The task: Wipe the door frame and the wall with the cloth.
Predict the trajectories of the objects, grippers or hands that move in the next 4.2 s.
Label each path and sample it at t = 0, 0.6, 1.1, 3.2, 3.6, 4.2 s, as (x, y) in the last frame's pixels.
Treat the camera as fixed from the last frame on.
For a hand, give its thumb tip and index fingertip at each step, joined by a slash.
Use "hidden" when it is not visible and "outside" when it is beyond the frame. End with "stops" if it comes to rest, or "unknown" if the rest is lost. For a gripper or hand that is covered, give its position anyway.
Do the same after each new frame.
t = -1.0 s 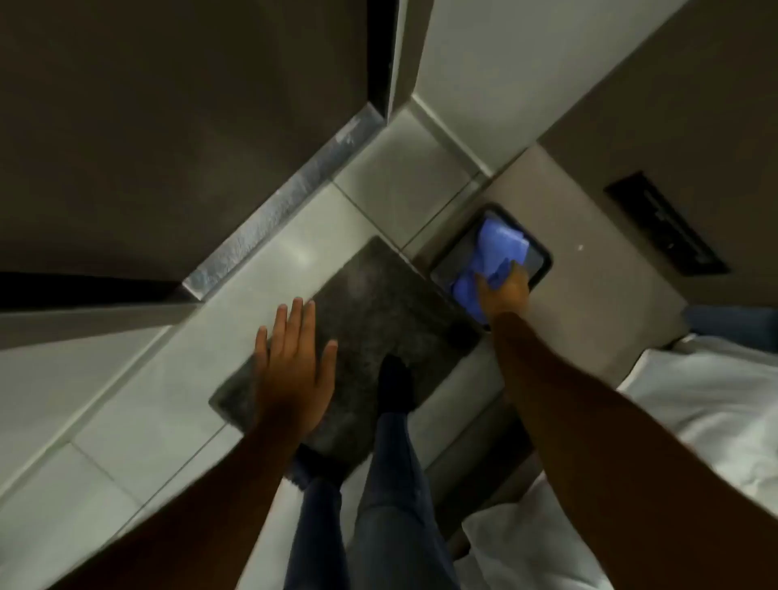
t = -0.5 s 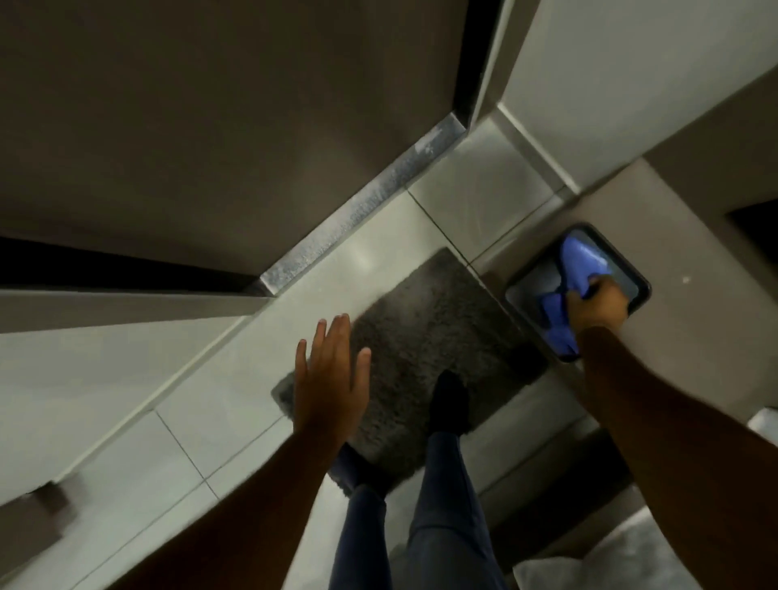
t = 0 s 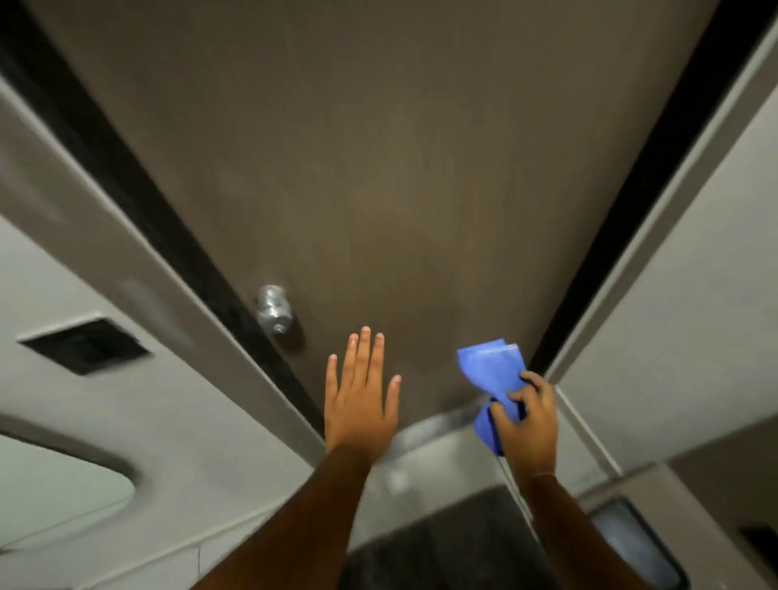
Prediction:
blue cloth: (494, 387) outside outside hidden hidden hidden
left hand: (392, 377)/(372, 336) outside outside unknown
right hand: (497, 417)/(507, 408) (18, 104)/(36, 107) outside unknown

